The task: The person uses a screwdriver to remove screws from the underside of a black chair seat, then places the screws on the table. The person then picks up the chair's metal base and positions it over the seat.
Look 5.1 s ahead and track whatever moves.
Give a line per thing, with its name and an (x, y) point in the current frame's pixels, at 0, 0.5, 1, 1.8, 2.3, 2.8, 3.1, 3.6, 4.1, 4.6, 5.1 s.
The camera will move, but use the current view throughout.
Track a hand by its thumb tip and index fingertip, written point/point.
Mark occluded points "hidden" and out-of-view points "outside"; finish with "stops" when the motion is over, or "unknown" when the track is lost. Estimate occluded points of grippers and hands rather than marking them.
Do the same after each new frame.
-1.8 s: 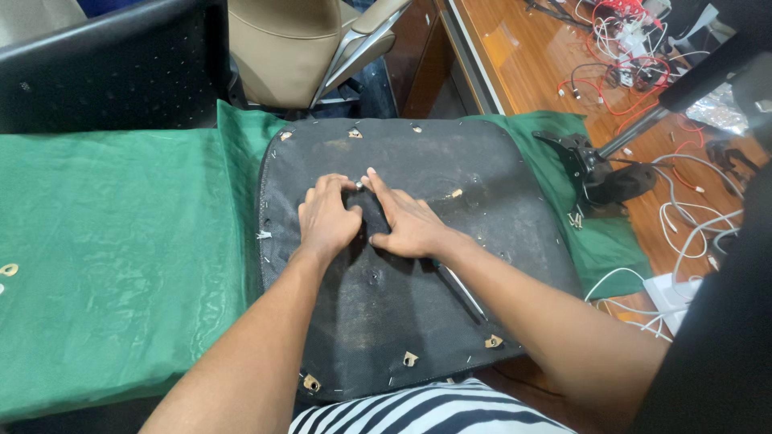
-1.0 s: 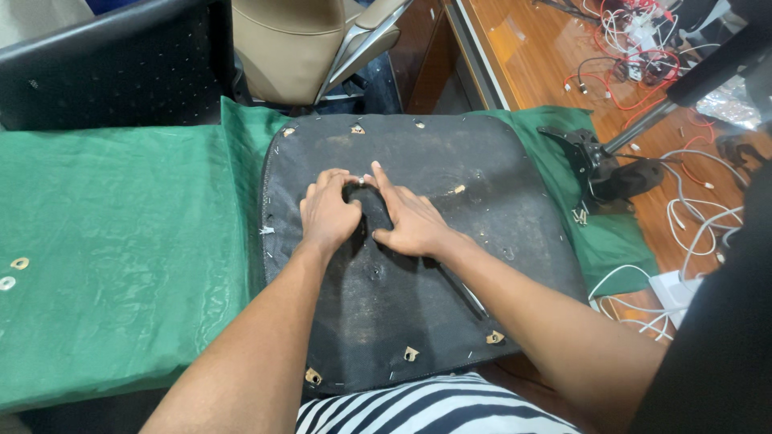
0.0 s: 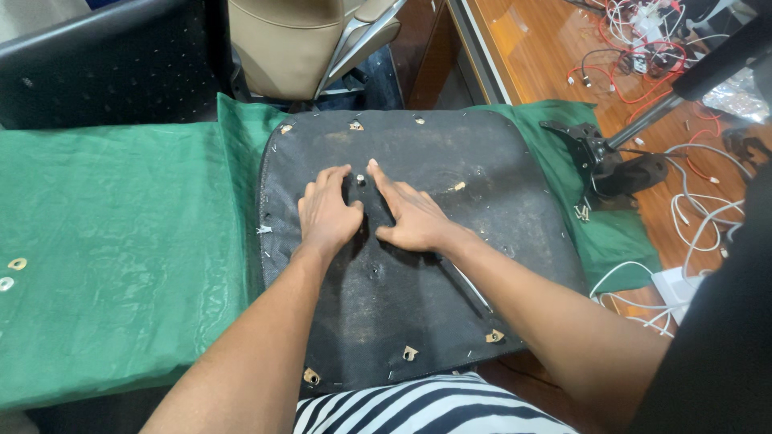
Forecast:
left hand: (357, 203)/(348, 167) (362, 184)/(359, 180) (367, 184)/(350, 181) (370, 186)/(350, 181) (367, 183)/(364, 174) (366, 184)/(353, 185) (366, 181)/(355, 182) (370, 187)/(352, 177) (364, 183)/(361, 178) (366, 184)/(350, 187) (365, 184)/(362, 174)
right hand: (380, 234)/(374, 159) (400, 207)/(389, 175) (403, 208)/(392, 181) (403, 203)/(391, 178) stops

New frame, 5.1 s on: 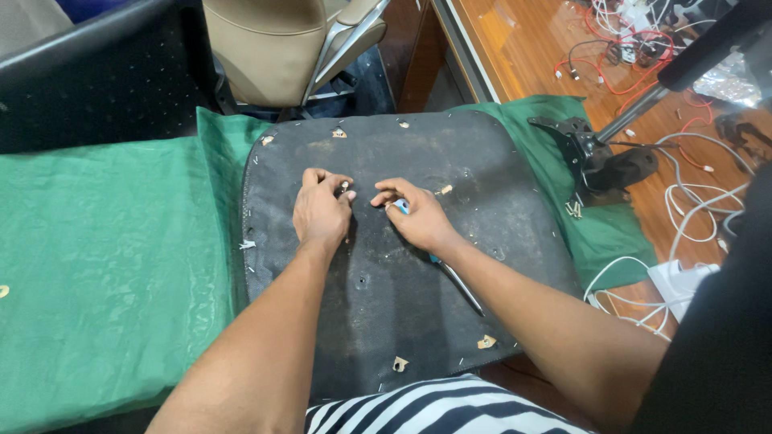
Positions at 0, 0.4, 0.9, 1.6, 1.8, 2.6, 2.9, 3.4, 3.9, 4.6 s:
silver screw: (345, 186) (346, 186) (345, 183) (353, 187) (343, 178) (402, 184) (445, 179) (543, 192) (586, 212) hidden
left hand: (353, 191)/(349, 182) (350, 190)/(346, 185) (348, 192)/(338, 195) (346, 190)/(344, 190) (336, 180)/(335, 179) (401, 187)/(396, 173) (434, 177)/(435, 167) (538, 195)/(544, 187) (561, 222)/(560, 209) (493, 206)/(494, 183)
right hand: (389, 206)/(379, 187) (388, 207)/(379, 188) (388, 207)/(379, 188) (388, 207)/(378, 188) (388, 206)/(380, 187) (408, 185)/(404, 181) (452, 180)/(448, 175) (546, 196)/(545, 186) (588, 215)/(587, 209) (559, 195)/(560, 185)

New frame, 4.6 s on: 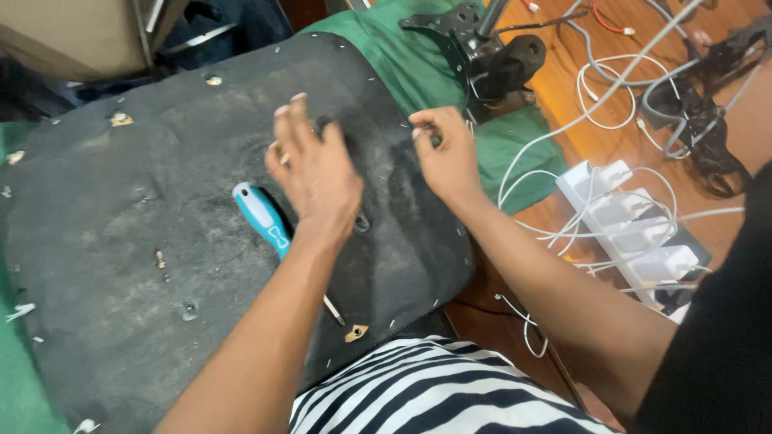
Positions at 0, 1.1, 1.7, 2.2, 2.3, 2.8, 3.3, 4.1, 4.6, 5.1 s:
black chair seat: (229, 229) (255, 226) (255, 238) (249, 256) (253, 261) (275, 282) (276, 284) (267, 291) stops
blue-handled screwdriver: (285, 247) (84, 257) (45, 305) (33, 337) (43, 343) (70, 348) (74, 365) (291, 281) stops
left hand: (335, 164)/(331, 136) (64, 188)/(11, 206) (50, 207)/outside (28, 227)/outside (35, 233)/outside (70, 250)/(25, 288) (68, 267)/(26, 311) (300, 203)/(282, 192) stops
right hand: (419, 134)/(416, 122) (373, 118)/(398, 94) (377, 120)/(408, 109) (379, 133)/(406, 123) (378, 139)/(405, 127) (396, 168)/(425, 157) (394, 172)/(418, 155) (409, 159)/(405, 147) (432, 156)/(432, 148) (428, 152)/(424, 147)

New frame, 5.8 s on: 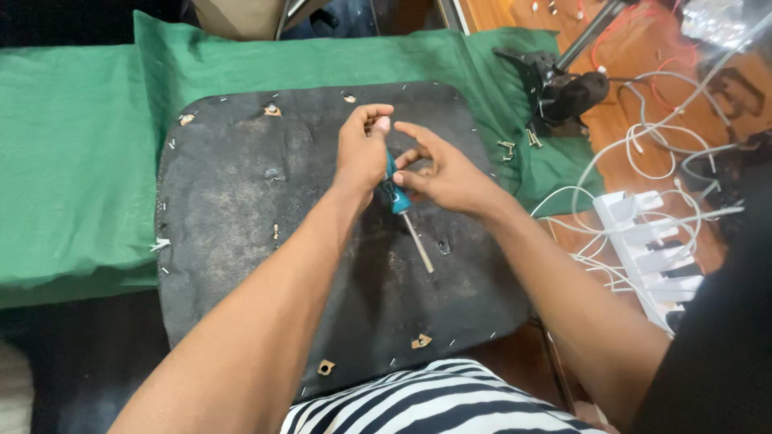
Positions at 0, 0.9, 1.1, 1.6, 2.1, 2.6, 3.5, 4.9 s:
black chair seat: (344, 235) (338, 244) (351, 241) (363, 241) (363, 236) (360, 227) (354, 217) (351, 213)
blue-handled screwdriver: (399, 203) (417, 133) (437, 142) (500, 187) (512, 187) (512, 189) (458, 39) (376, 11)
left hand: (385, 118)/(391, 110) (388, 157)/(371, 104) (377, 142)/(359, 89) (364, 143)/(360, 116) (204, 161)/(162, 190) (194, 165)/(150, 180) (355, 159)/(344, 130) (364, 73)/(360, 70)
right hand: (396, 179)/(394, 128) (431, 99)/(462, 51) (443, 103)/(463, 61) (466, 154)/(494, 136) (480, 151)/(512, 139) (481, 155)/(511, 149) (470, 11)/outside outside

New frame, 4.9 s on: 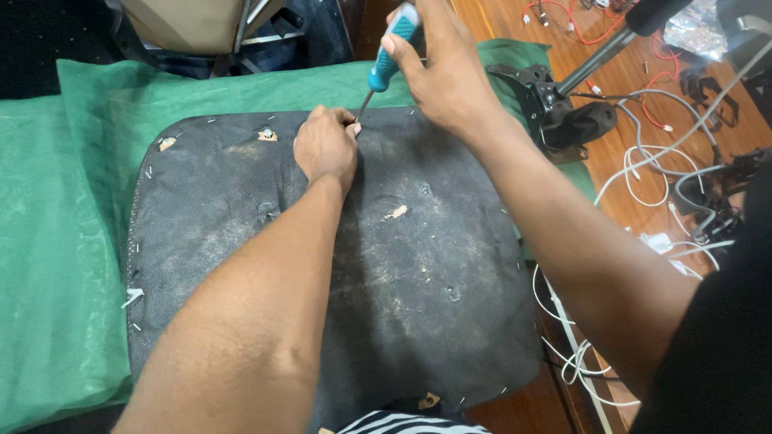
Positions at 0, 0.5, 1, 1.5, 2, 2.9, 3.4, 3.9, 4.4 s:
blue-handled screwdriver: (380, 77) (370, 76) (379, 84) (356, 94) (389, 69) (389, 85) (381, 94) (396, 92) (395, 92)
left hand: (356, 126)/(352, 123) (360, 130)/(354, 123) (366, 197)/(356, 169) (347, 241)/(336, 205) (340, 253)/(328, 215) (343, 252)/(330, 216) (343, 251)/(329, 216) (335, 246)/(281, 197) (332, 239)/(282, 191)
right hand: (386, 41)/(399, 11) (360, 25)/(371, 6) (371, 40)/(387, 21) (315, 69)/(334, 54) (383, 39)/(385, 21) (395, 79)/(392, 37) (378, 76)/(380, 32) (396, 79)/(400, 46) (394, 71)/(410, 51)

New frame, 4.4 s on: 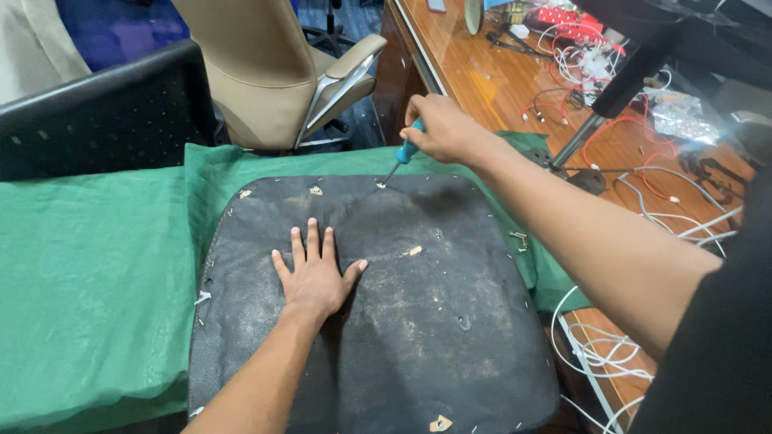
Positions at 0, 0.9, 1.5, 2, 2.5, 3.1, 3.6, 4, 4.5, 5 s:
blue-handled screwdriver: (407, 151) (400, 153) (408, 147) (399, 151) (398, 146) (397, 145) (398, 140) (397, 132) (397, 134) (399, 140)
left hand: (362, 263)/(324, 228) (365, 263)/(327, 231) (365, 263)/(327, 231) (364, 263)/(325, 231) (360, 263)/(328, 232) (369, 209)/(350, 179) (399, 147)/(397, 143) (410, 147)/(391, 133) (404, 140)/(392, 130) (393, 144)/(392, 130)
right hand: (404, 136)/(415, 122) (402, 150)/(405, 130) (400, 130)/(427, 119) (403, 148)/(406, 131) (380, 122)/(418, 114) (397, 128)/(419, 109) (396, 144)/(392, 117) (390, 127)/(405, 105) (395, 139)/(395, 107) (416, 131)/(399, 115)

